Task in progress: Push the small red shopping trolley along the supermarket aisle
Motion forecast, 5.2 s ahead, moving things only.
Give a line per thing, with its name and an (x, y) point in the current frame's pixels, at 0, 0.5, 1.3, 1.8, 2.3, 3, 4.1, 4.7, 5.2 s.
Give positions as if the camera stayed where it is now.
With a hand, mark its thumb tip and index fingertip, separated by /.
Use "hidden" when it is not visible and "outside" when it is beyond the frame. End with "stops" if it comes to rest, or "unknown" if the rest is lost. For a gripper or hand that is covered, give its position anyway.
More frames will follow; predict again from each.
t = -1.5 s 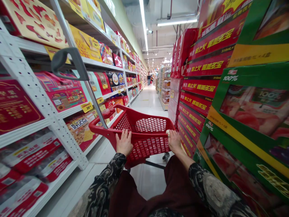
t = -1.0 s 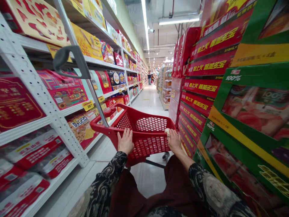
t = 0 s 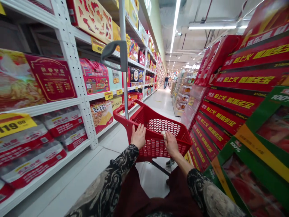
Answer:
small red shopping trolley: (153, 135) (152, 134) (157, 134) (159, 133) (153, 132) stops
white cleaning wipe: (164, 134) (150, 130) (153, 131) (148, 125) (145, 122) (133, 123) (131, 132) (132, 133) (131, 129)
left hand: (143, 137)/(146, 127) (135, 135)/(138, 124) (141, 140)/(143, 129) (144, 139)/(148, 128) (133, 142)/(137, 129) (130, 142)/(130, 129) (133, 133)/(136, 130) (126, 143)/(127, 133) (128, 145)/(128, 132)
right hand: (167, 139)/(165, 132) (153, 135)/(151, 127) (156, 134)/(152, 129) (152, 130)/(149, 123) (149, 127)/(146, 121) (137, 132)/(133, 127) (133, 136)/(129, 130) (132, 142)/(128, 137) (133, 139)/(129, 133)

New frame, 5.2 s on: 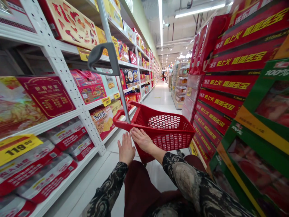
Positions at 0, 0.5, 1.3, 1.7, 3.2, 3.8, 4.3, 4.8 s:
white cleaning wipe: (132, 131) (138, 131) (143, 134) (149, 126) (170, 130) (176, 139) (176, 136) (181, 135)
left hand: (132, 146)/(130, 134) (136, 148)/(133, 135) (139, 148)/(137, 135) (140, 145)/(138, 132) (165, 144)/(167, 133) (171, 147)/(171, 135) (178, 142)/(178, 140) (181, 145)/(180, 138)
right hand: (135, 140)/(130, 135) (140, 136)/(136, 131) (146, 139)/(142, 133) (151, 131)/(147, 125) (173, 134)/(170, 128) (180, 145)/(175, 138) (179, 142)/(177, 131) (185, 138)/(182, 131)

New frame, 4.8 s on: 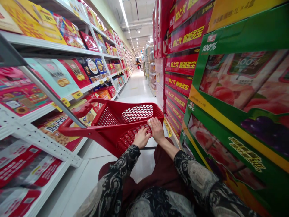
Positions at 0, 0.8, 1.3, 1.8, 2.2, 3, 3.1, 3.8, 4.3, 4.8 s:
white cleaning wipe: (149, 124) (151, 117) (144, 124) (136, 126) (133, 137) (117, 129) (114, 130) (104, 134) (89, 136) (102, 146)
left hand: (149, 134)/(149, 127) (141, 137)/(143, 126) (141, 139)/(143, 129) (130, 140)/(131, 129) (126, 145)/(128, 133) (114, 146)/(116, 134) (113, 146)/(115, 133) (102, 151)/(103, 137) (96, 157)/(92, 142) (96, 160)/(92, 146)
right hand: (153, 127)/(150, 120) (153, 125)/(150, 119) (146, 130)/(142, 125) (139, 129)/(134, 124) (136, 139)/(131, 135) (122, 134)/(115, 130) (119, 134)/(112, 130) (109, 138)/(102, 136) (96, 142)/(89, 138) (105, 149)/(99, 149)

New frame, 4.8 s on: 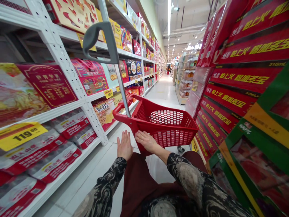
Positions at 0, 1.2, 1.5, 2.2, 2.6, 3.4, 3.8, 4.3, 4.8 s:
white cleaning wipe: (137, 136) (153, 126) (162, 133) (174, 137) (177, 132) (186, 137) (192, 130) (182, 132) (174, 130)
left hand: (130, 145)/(129, 132) (148, 140)/(150, 128) (155, 143)/(157, 132) (168, 143)/(171, 132) (172, 140)/(174, 130) (179, 144)/(183, 134) (177, 141)/(180, 131) (171, 140)/(174, 129) (167, 139)/(169, 130)
right hand: (139, 139)/(135, 137) (156, 131)/(152, 126) (165, 138)/(159, 134) (177, 141)/(172, 135) (180, 136)/(176, 129) (189, 142)/(184, 135) (195, 135)/(192, 128) (186, 137)/(182, 129) (177, 135)/(173, 128)

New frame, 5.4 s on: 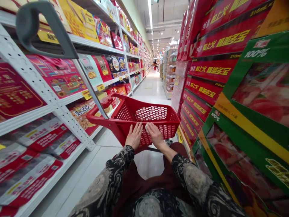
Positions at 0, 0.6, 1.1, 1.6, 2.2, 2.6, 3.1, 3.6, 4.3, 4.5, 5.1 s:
small red shopping trolley: (138, 122) (138, 122) (138, 122) (138, 122) (140, 122) (140, 122) (146, 120) (149, 121) (147, 123) (144, 122) (144, 122)
white cleaning wipe: (147, 127) (139, 127) (129, 121) (145, 122) (141, 120) (148, 120) (129, 116) (126, 109) (115, 99) (100, 67) (114, 103)
left hand: (139, 134)/(143, 124) (132, 135)/(135, 124) (123, 134)/(127, 123) (121, 120)/(123, 121) (129, 122)/(133, 117) (110, 122)/(110, 114) (122, 124)/(121, 113) (125, 125)/(127, 114) (119, 115)/(112, 100) (118, 114)/(108, 99) (116, 118)/(108, 104)
right hand: (151, 129)/(146, 124) (143, 131)/(137, 127) (133, 124)/(128, 118) (147, 123)/(143, 119) (143, 120)/(139, 117) (149, 119)/(147, 118) (133, 120)/(127, 114) (131, 113)/(123, 105) (121, 104)/(112, 102) (109, 76)/(97, 70) (119, 110)/(113, 107)

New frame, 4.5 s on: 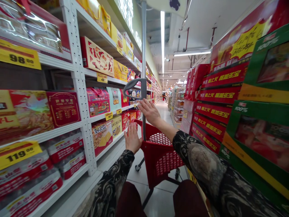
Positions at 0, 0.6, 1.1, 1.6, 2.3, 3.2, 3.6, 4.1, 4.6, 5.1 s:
white cleaning wipe: (140, 105) (140, 128) (140, 136) (139, 121) (138, 119) (139, 126) (139, 121) (137, 135) (149, 145) (149, 145)
left hand: (140, 137)/(135, 124) (137, 141)/(134, 128) (137, 146)/(135, 133) (139, 139)/(135, 126) (140, 139)/(137, 126) (136, 140)/(132, 127) (136, 142)/(133, 129) (134, 145)/(136, 135) (135, 143)/(136, 140) (135, 142)/(135, 141)
right hand: (144, 111)/(137, 107) (142, 135)/(137, 131) (142, 142)/(138, 139) (142, 127)/(137, 123) (141, 126)/(136, 121) (141, 134)/(137, 130) (142, 129)/(137, 125) (141, 142)/(137, 138) (151, 150)/(147, 142) (153, 151)/(147, 143)

